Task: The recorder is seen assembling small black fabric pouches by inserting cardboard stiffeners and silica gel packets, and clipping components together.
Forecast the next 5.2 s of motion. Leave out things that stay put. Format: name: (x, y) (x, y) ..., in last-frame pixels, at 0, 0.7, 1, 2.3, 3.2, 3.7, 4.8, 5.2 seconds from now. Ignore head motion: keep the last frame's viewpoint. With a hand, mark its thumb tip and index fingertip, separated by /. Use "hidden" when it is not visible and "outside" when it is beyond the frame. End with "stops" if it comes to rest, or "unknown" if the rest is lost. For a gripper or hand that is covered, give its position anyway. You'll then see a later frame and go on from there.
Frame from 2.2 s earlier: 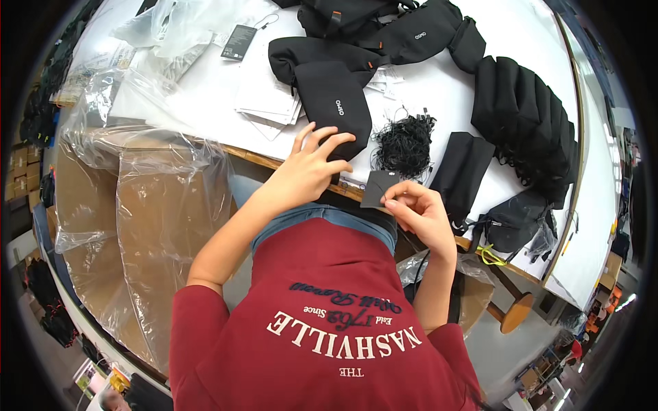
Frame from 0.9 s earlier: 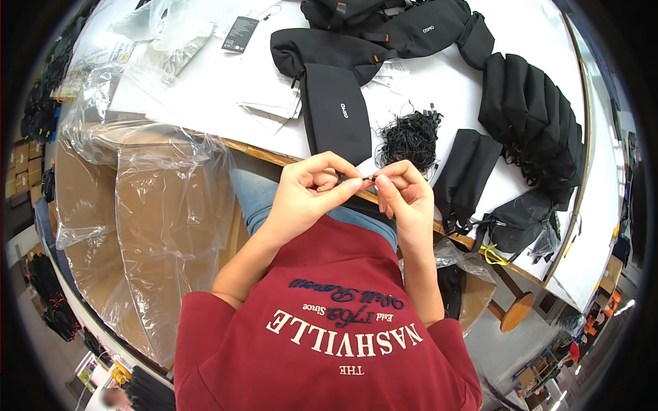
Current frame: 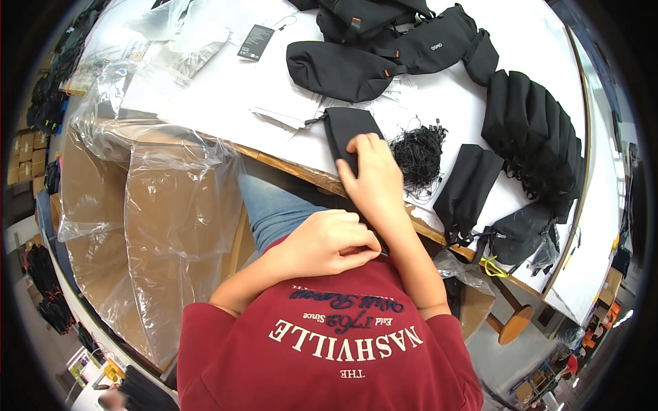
black OSMO zip pouch: (353, 139) (353, 201) (346, 202) (304, 186) (296, 202) (297, 204) (316, 197) (302, 159)
black hang tag with leaflet: hidden (360, 230) hidden (377, 228) (393, 132) (365, 123) hidden hidden
left hand: (370, 252)/(372, 245) (333, 206)/(352, 198) (315, 224)/(330, 219) (291, 212)/(287, 201) (291, 224)/(292, 213) (294, 228)/(294, 217) (312, 197)/(301, 177) (307, 169)/(301, 148)
right hand: (344, 162)/(356, 150) (370, 193)/(372, 186) (360, 170)/(364, 167) (363, 241)/(372, 215) (400, 135)/(392, 140) (366, 126)/(382, 149) (340, 216)/(343, 204) (339, 203)/(340, 193)

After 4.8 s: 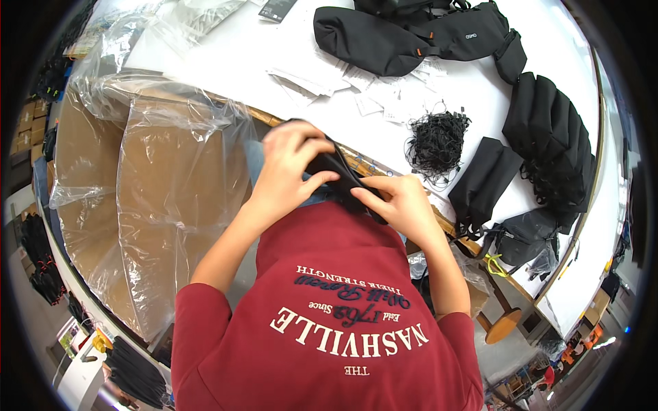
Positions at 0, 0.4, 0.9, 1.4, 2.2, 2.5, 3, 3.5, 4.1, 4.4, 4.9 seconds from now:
black OSMO zip pouch: (334, 173) (325, 129) (352, 170) (361, 184) (376, 208) (372, 213) (351, 170) (332, 142) (338, 138) (333, 132) (371, 143)
left hand: (327, 172)/(318, 150) (328, 141)/(321, 118) (350, 159)/(358, 130) (364, 170)/(375, 146) (379, 196)/(391, 173) (368, 196)/(387, 170) (357, 82)/(362, 99) (322, 47)/(326, 72) (326, 40)/(334, 62) (313, 41)/(330, 49) (308, 128)/(299, 77)
right hand: (355, 195)/(359, 183) (359, 181)/(360, 171) (392, 157)/(409, 121) (427, 148)/(433, 140) (429, 166)/(445, 162) (418, 181)/(432, 176) (376, 205)/(380, 197) (355, 228)/(354, 221) (354, 214)/(358, 207) (361, 214)/(363, 203) (432, 164)/(438, 127)

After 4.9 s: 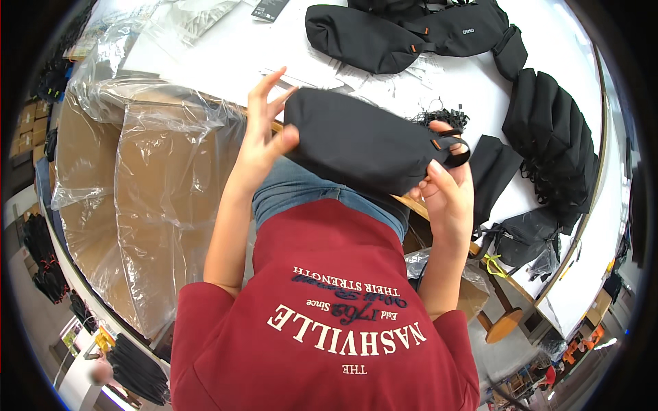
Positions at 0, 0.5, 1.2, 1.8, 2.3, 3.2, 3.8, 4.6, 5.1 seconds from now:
black OSMO zip pouch: (362, 142) (346, 170) (351, 212) (340, 244) (344, 236) (345, 220) (537, 207) (500, 191) (507, 216)
pair of folded black pouches: (493, 173) (493, 173) (493, 173) (493, 173) (493, 173) (493, 173) (493, 173) (486, 176) (519, 212)
left hand: (296, 128)/(290, 76) (315, 184)/(311, 139) (315, 221)/(331, 198) (306, 235)/(309, 219) (306, 214)/(294, 213) (291, 221)/(294, 209) (320, 146)/(327, 128) (372, 142)/(380, 135) (553, 181)/(555, 183)
right hand: (425, 162)/(433, 124) (431, 186)/(426, 155) (397, 231)/(400, 215) (393, 241)/(393, 231) (396, 232)/(401, 233) (399, 241)/(405, 236) (522, 248)/(529, 249) (447, 202)/(486, 195) (492, 257)/(503, 246)

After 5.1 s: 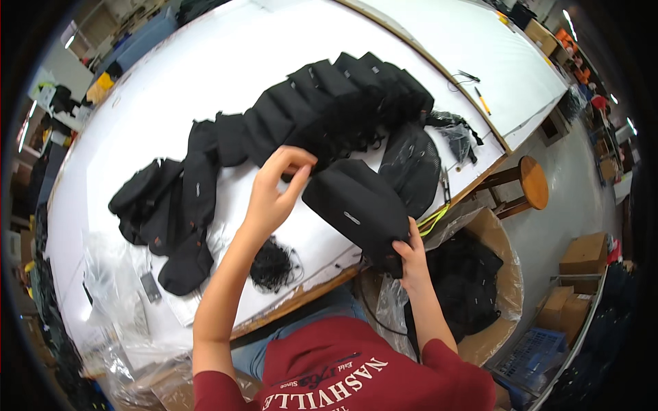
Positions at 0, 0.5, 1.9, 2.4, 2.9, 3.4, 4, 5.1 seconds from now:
black OSMO zip pouch: (360, 209) (444, 134) hidden hidden hidden hidden hidden hidden
pair of folded black pouches: (337, 214) (419, 142) hidden hidden hidden hidden hidden hidden
black hang tag with leaflet: hidden hidden hidden (187, 305) (190, 305) (192, 319) (244, 329) (255, 300)
black tag string: hidden hidden hidden (328, 236) (334, 218) (277, 275) (241, 310) (259, 299)
left hand: (309, 168)/(314, 163) (375, 112)/(382, 95) (205, 283)/(203, 277) (188, 323)/(179, 319) (191, 307)/(171, 309) (191, 323)/(175, 316) (245, 325)/(239, 322) (209, 252)/(198, 250)
right hand: (390, 244)/(396, 216) (461, 163)/(463, 152) (314, 229)/(313, 221) (342, 206)/(350, 204) (330, 251)/(330, 244) (271, 280)/(273, 277) (246, 312)/(245, 308) (258, 303)/(261, 305)

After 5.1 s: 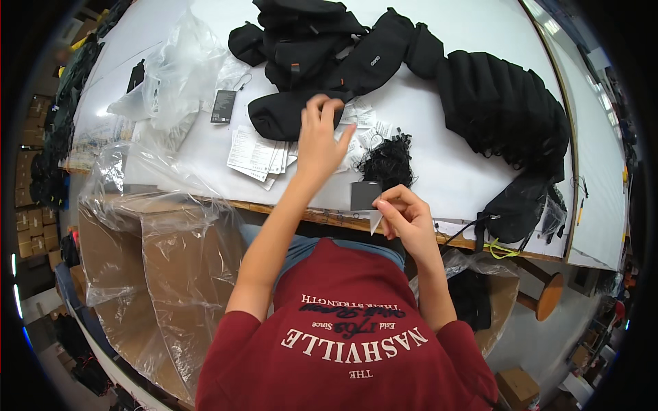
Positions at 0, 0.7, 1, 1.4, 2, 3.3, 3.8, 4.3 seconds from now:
black OSMO zip pouch: (290, 115) (303, 172) (308, 164) (308, 163) (308, 163) (320, 184) (343, 209) (338, 216)
black hang tag with leaflet: (366, 198) (350, 196) (343, 196) (302, 230) (344, 191) (358, 240) hidden hidden
black tag string: (378, 201) (320, 215) (315, 208) (278, 208) (344, 214) (360, 279) hidden hidden
left hand: (349, 120)/(341, 109) (309, 222)/(307, 212) (307, 218)/(308, 208) (273, 206)/(272, 203) (336, 220)/(333, 219) (348, 281)/(349, 274) (324, 218)/(330, 208) (321, 223)/(334, 213)
right hand: (376, 205)/(374, 208) (331, 217)/(329, 211) (326, 217)/(327, 215) (332, 205)/(332, 199) (350, 205)/(355, 207) (349, 195)/(339, 202) (367, 225)/(378, 223) (367, 229)/(376, 227)

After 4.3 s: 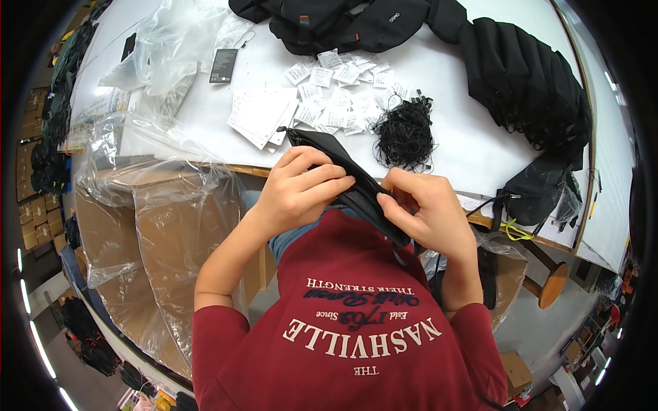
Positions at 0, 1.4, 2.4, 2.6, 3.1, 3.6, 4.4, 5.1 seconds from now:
black OSMO zip pouch: (350, 183) (331, 196) (285, 147) (313, 175) (342, 194) (342, 189) (344, 175) (335, 183)
black hang tag with leaflet: hidden hidden (452, 166) (468, 134) (415, 137) (346, 184) hidden hidden
white silica gel packet: hidden hidden (284, 147) (315, 175) (339, 194) hidden hidden hidden
left hand: (330, 191)/(346, 180) (311, 222)/(315, 209) (277, 179)/(275, 166) (299, 207)/(300, 194) (328, 224)/(329, 212) (333, 213)/(335, 207) (344, 186)/(319, 149) (319, 170)/(331, 153)
right hand: (383, 200)/(393, 197) (340, 150)/(341, 120) (482, 168)/(459, 149) (493, 139)/(471, 150) (432, 126)/(419, 138) (353, 195)/(372, 194) (367, 209)/(367, 187) (364, 220)/(370, 211)

